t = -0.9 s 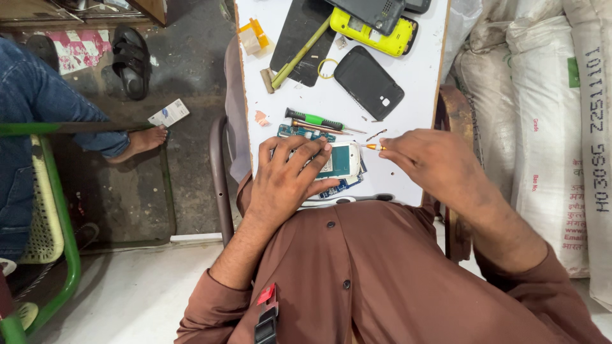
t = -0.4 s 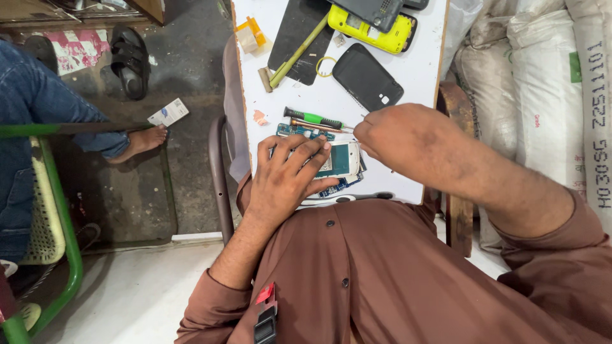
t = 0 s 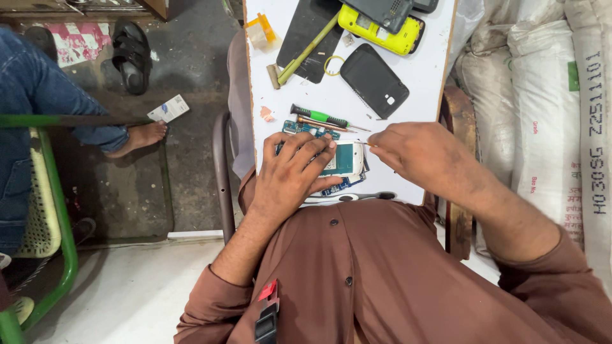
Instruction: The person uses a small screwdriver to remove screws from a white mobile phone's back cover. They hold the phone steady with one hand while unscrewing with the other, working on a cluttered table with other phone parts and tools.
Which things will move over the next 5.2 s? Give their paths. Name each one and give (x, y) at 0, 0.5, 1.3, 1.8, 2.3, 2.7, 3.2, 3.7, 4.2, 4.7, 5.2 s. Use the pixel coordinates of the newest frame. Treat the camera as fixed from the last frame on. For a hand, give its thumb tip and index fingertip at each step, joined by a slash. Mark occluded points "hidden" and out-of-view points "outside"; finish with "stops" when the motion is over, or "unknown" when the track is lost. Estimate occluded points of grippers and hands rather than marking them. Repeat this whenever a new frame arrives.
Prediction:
small orange screwdriver: (375, 146) (392, 153) (386, 145) (391, 150) (391, 153) (392, 154) (390, 148) (393, 149) (394, 145) (391, 133) hidden
right hand: (371, 154)/(372, 144) (377, 152)/(371, 146) (373, 148)/(375, 141) (377, 151)/(375, 140) (365, 145)/(374, 145) (375, 154)/(376, 145) (377, 150)/(374, 138) (381, 153)/(374, 139) (382, 151)/(372, 140) (382, 138)/(374, 136) (375, 149)/(368, 142)

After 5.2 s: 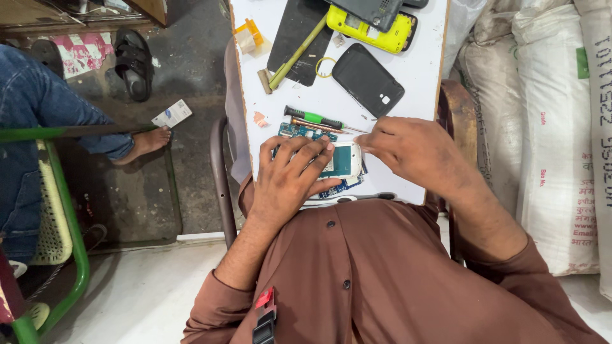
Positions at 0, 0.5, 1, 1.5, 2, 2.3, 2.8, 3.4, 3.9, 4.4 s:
small orange screwdriver: hidden hidden hidden (390, 135) (392, 166) (390, 170) hidden hidden hidden hidden
right hand: (370, 150)/(363, 143) (357, 148)/(366, 145) (361, 139)/(368, 140) (386, 137)/(376, 118) (382, 159)/(370, 148) (378, 162)/(368, 151) (378, 164)/(364, 147) (373, 168)/(365, 150) (370, 174)/(357, 147) (375, 164)/(359, 146)

